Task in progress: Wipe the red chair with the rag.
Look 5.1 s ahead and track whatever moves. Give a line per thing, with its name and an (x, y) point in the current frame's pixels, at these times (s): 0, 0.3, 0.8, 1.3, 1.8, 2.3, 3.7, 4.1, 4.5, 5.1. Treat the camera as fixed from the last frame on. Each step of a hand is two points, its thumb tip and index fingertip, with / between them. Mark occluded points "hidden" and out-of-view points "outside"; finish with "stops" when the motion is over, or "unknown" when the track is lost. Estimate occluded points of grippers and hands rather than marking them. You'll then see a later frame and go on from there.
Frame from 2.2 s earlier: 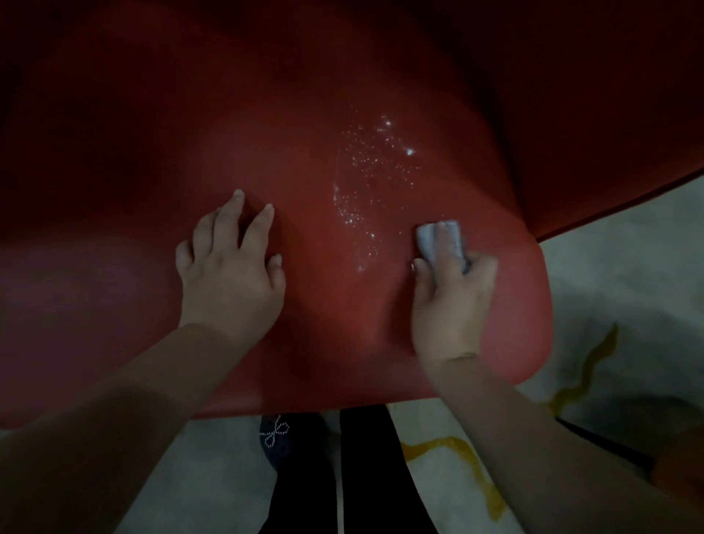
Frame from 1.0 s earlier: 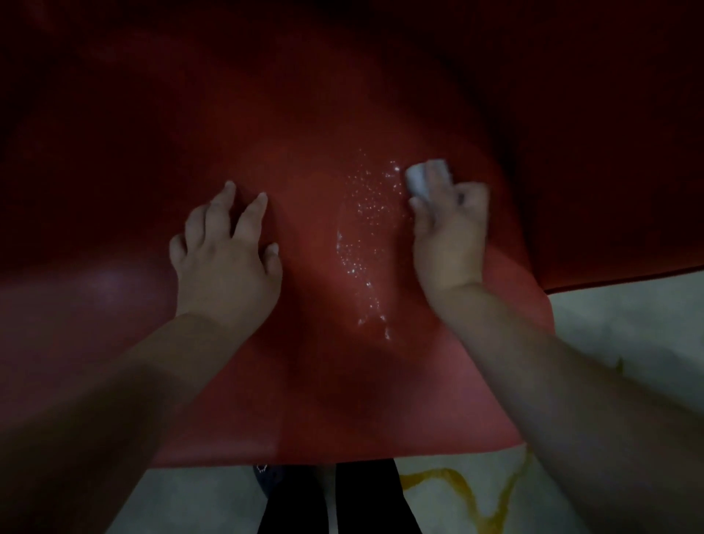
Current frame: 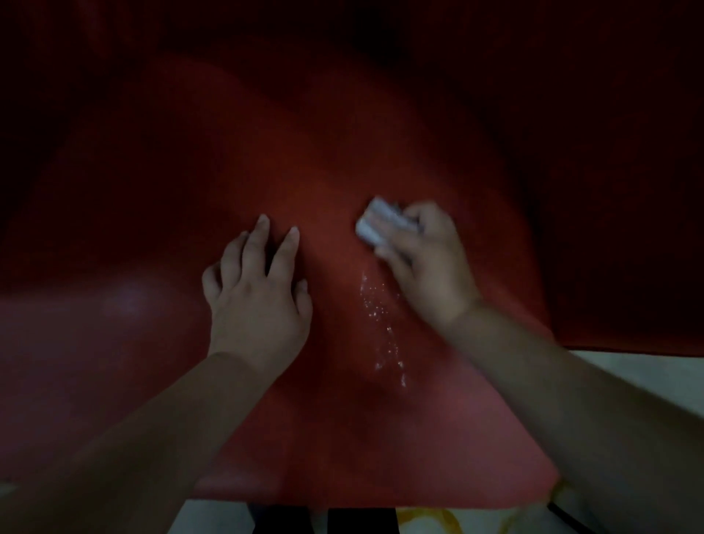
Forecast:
folded gray rag: (383, 222) (403, 188) (409, 238) (443, 318) (374, 310) (293, 326) (392, 345) hidden hidden hidden
left hand: (298, 285)/(287, 234) (297, 301)/(290, 248) (291, 333)/(290, 280) (281, 344)/(281, 292) (246, 345)/(247, 295) (230, 351)/(225, 299) outside unknown
right hand: (379, 247)/(370, 214) (397, 211)/(394, 175) (405, 260)/(402, 228) (427, 335)/(442, 303) (360, 330)/(378, 291) (289, 340)/(303, 315) (369, 397)/(387, 234) unknown

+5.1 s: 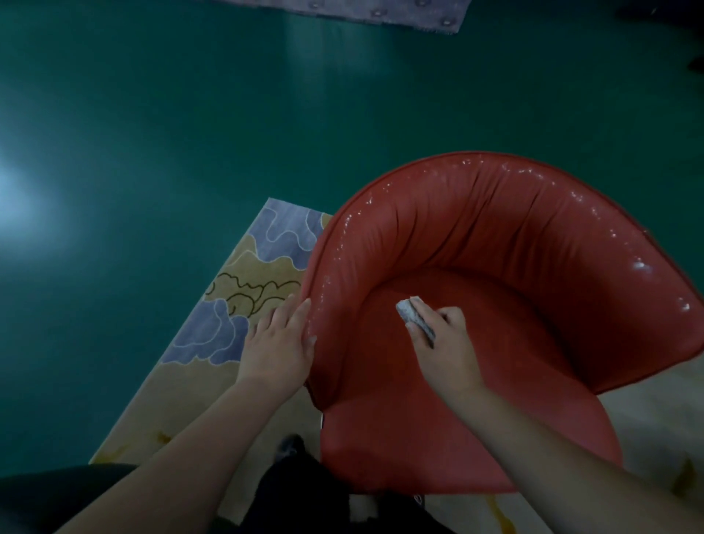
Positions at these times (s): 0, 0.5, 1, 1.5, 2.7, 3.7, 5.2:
folded gray rag: (414, 316) (363, 293) (334, 325) (321, 324) (335, 284) (330, 273) (358, 215)
left hand: (312, 332)/(305, 295) (296, 282)/(305, 251) (310, 298)/(316, 254) (314, 299)/(317, 249) (317, 272)/(322, 232) (331, 243)/(343, 202) (329, 244)/(345, 198)
right hand: (410, 325)/(414, 296) (358, 298)/(372, 277) (327, 332)/(345, 312) (310, 328)/(324, 315) (326, 293)/(330, 273) (319, 278)/(328, 262) (354, 221)/(353, 208)

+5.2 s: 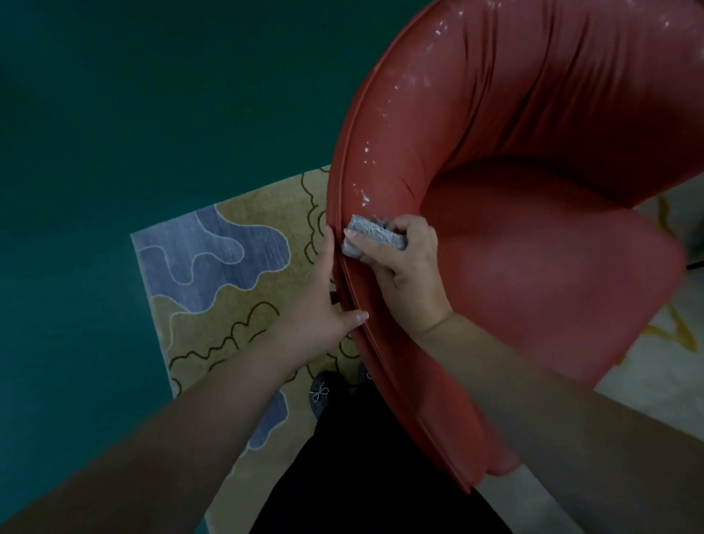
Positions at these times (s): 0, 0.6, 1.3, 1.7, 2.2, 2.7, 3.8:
folded gray rag: (372, 236) (368, 222) (369, 197) (370, 169) (378, 149) (383, 110) (391, 67)
left hand: (369, 310)/(327, 222) (357, 282)/(327, 196) (353, 246)/(344, 157) (350, 225)/(336, 136) (352, 193)/(339, 114) (364, 153)/(364, 77) (371, 122)/(387, 81)
right hand: (371, 248)/(355, 230) (367, 236)/(348, 220) (364, 213)/(347, 191) (362, 183)/(351, 162) (367, 162)/(359, 140) (382, 122)/(364, 102) (381, 73)/(370, 60)

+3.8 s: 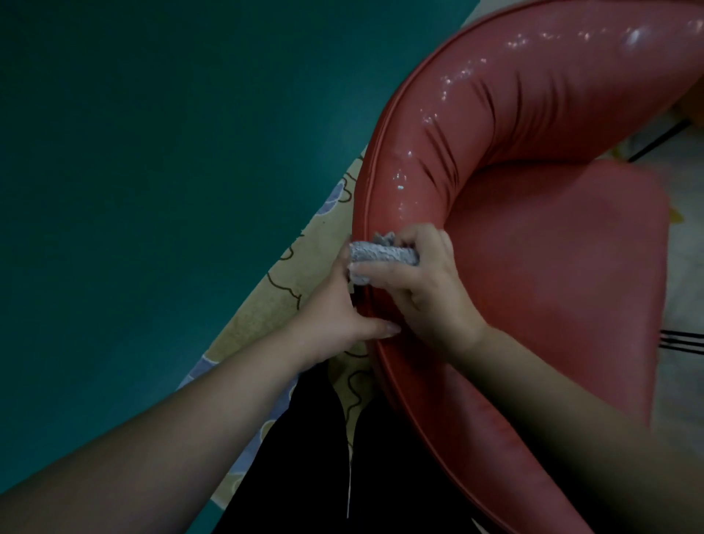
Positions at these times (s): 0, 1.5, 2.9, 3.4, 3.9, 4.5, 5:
folded gray rag: (382, 258) (409, 152) (454, 158) (437, 118) (412, 126) (442, 89) (437, 95)
left hand: (401, 331)/(365, 245) (370, 206)/(354, 167) (377, 184)/(364, 147) (371, 151)/(364, 135) (366, 157)/(361, 149) (386, 152)/(370, 125) (423, 163)/(392, 102)
right hand: (374, 267)/(356, 262) (401, 167)/(394, 142) (445, 175)/(456, 136) (425, 135)/(427, 101) (403, 139)/(389, 122) (432, 105)/(429, 77) (428, 113)/(421, 86)

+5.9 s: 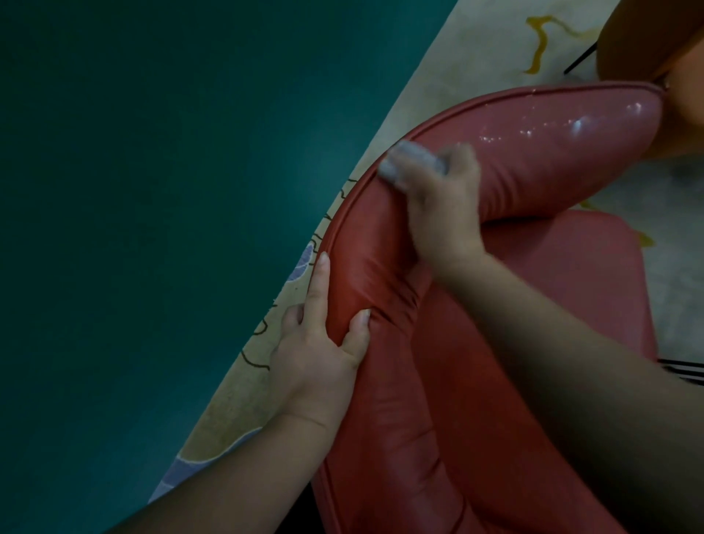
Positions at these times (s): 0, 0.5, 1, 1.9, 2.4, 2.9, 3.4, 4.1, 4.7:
folded gray rag: (410, 162) (419, 244) (420, 263) (438, 219) (488, 205) (484, 162) (493, 151) (452, 157) (487, 137)
left hand: (368, 312)/(318, 255) (365, 309)/(318, 253) (336, 313)/(316, 243) (304, 170)/(316, 142) (386, 140)/(396, 122) (423, 110)/(466, 77) (459, 127)/(493, 83) (453, 131)/(496, 92) (455, 124)/(499, 89)
right hand: (402, 167)/(411, 153) (414, 261)/(409, 225) (419, 282)/(431, 243) (443, 222)/(467, 198) (482, 198)/(511, 175) (471, 165)/(547, 146) (475, 161)/(508, 148) (422, 171)/(452, 139) (470, 155)/(496, 125)

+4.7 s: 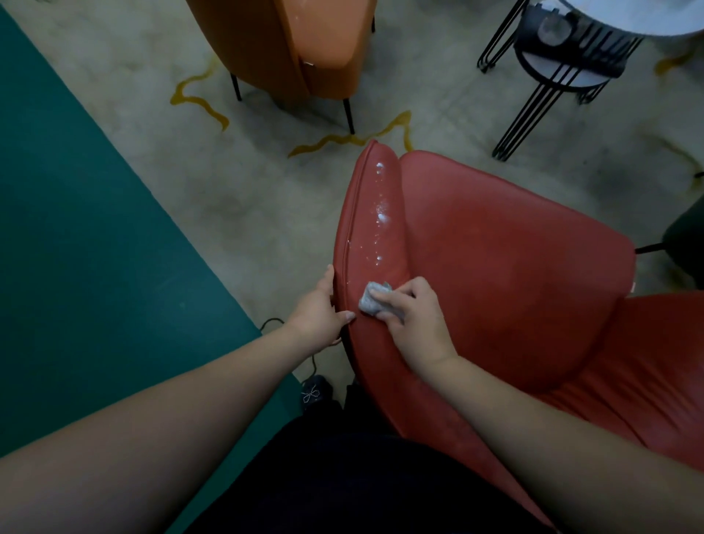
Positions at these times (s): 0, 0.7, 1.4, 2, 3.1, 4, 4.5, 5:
folded gray rag: (378, 301) (372, 289) (363, 263) (362, 251) (380, 203) (399, 215) (393, 206) (382, 165)
left hand: (351, 312)/(329, 260) (352, 319)/(328, 245) (354, 316)/(329, 240) (350, 294)/(332, 220) (354, 267)/(342, 196) (353, 268)/(344, 195) (353, 268)/(345, 195) (355, 267)/(348, 186)
right hand: (386, 317)/(373, 292) (376, 305)/(366, 283) (360, 280)/(356, 265) (358, 263)/(355, 248) (374, 208)/(380, 187) (410, 197)/(412, 186) (398, 206)/(400, 189) (384, 165)/(385, 150)

